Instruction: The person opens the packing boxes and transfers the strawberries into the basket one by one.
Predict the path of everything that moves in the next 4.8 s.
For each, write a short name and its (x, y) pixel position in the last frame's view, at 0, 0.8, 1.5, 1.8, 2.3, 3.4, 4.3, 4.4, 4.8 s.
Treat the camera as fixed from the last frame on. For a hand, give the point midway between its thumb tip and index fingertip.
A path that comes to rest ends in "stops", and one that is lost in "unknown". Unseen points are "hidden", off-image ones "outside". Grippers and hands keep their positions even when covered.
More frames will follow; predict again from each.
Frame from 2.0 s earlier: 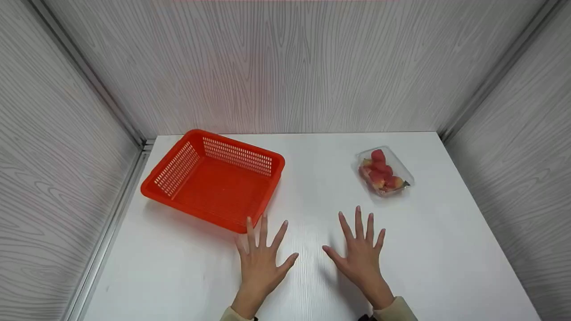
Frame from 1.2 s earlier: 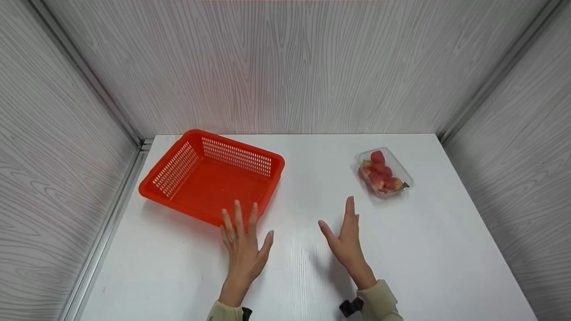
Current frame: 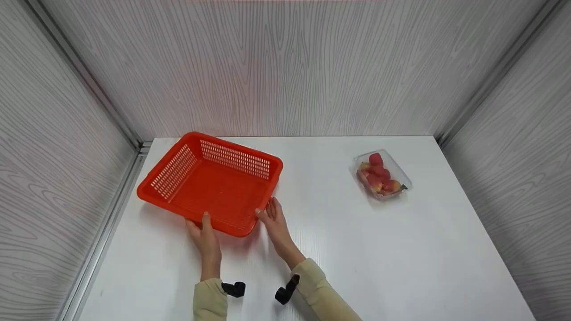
red plastic basket: (211, 184) (217, 189) (234, 206) (242, 213) (255, 217) (251, 221) stops
left hand: (194, 203) (199, 210) (201, 222) (205, 224) (209, 219) (201, 214) (274, 173) (286, 171) (323, 175)
right hand: (262, 197) (254, 210) (295, 204) (299, 211) (300, 231) (299, 242) (378, 198) (377, 196) (372, 190)

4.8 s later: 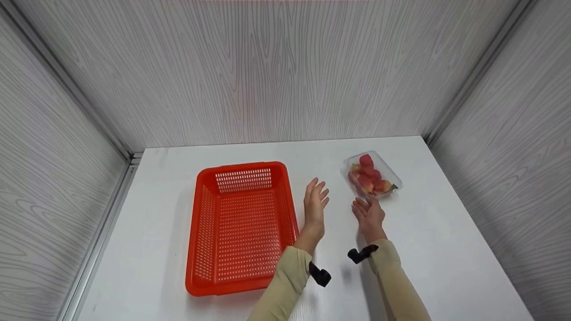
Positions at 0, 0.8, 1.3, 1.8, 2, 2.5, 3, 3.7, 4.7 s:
clear plastic strawberry box: (372, 177) (371, 178) (365, 186) (360, 191) (356, 195) (350, 202) (346, 209) (351, 212) (352, 211)
left hand: (314, 177) (341, 177) (330, 178) (325, 184) (322, 189) (320, 207) (317, 220) (326, 229) (328, 226)
right hand: (364, 191) (368, 196) (369, 205) (367, 210) (369, 211) (370, 215) (370, 221) (361, 217) (327, 227)

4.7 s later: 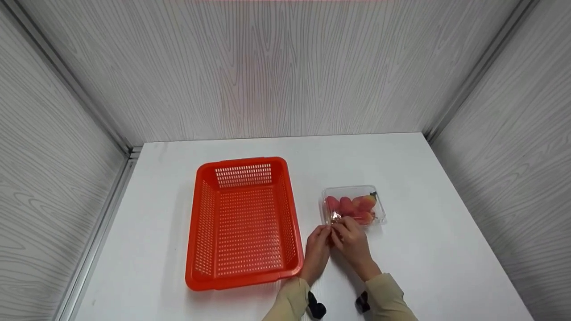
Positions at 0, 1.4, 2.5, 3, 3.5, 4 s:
left hand: (328, 221) (329, 222) (329, 223) (329, 223) (364, 230) (374, 222)
right hand: (327, 222) (329, 221) (332, 218) (340, 220) (380, 221) (380, 219)

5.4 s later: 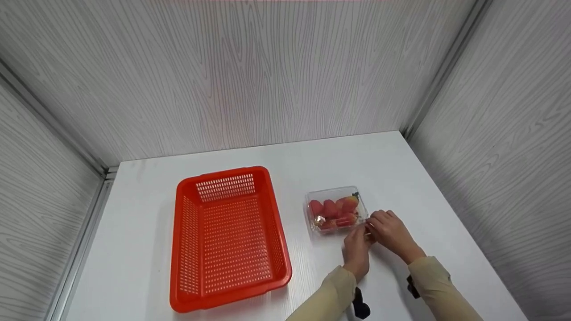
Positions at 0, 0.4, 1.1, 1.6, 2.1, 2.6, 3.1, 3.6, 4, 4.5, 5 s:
left hand: (363, 219) (362, 219) (362, 219) (363, 220) (364, 220) (362, 218) (361, 217) (367, 220) (367, 221) (342, 237) (317, 221)
right hand: (362, 219) (363, 218) (363, 219) (362, 218) (363, 216) (364, 218) (363, 218) (367, 208) (372, 182) (368, 172) (361, 182)

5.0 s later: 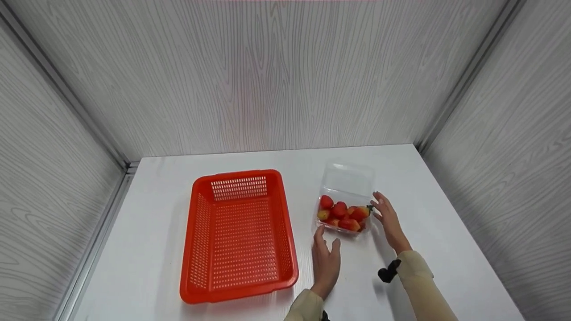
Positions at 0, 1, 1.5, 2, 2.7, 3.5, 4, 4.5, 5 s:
strawberry with green stem: (360, 213) (360, 213) (360, 213) (360, 213) (360, 213) (355, 211) (355, 211) (355, 209) (353, 202)
left hand: (326, 227) (331, 253) (295, 265) (297, 269) (300, 295) (184, 219) stops
right hand: (372, 191) (369, 205) (370, 211) (367, 210) (369, 203) (353, 207) (352, 209) (354, 207) (347, 199)

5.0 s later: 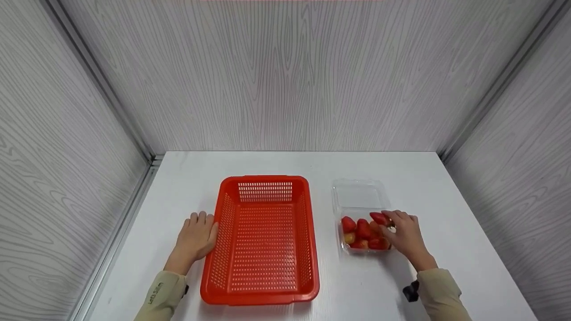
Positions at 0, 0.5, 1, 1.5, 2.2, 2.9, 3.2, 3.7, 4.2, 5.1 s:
strawberry with green stem: (381, 218) (353, 199) (298, 184) (269, 192) (252, 214) (251, 216) (250, 217) (249, 218) (251, 226) (251, 226)
right hand: (375, 215) (347, 195) (291, 180) (263, 189) (251, 207) (249, 214) (250, 215) (248, 208) (275, 182) (347, 210)

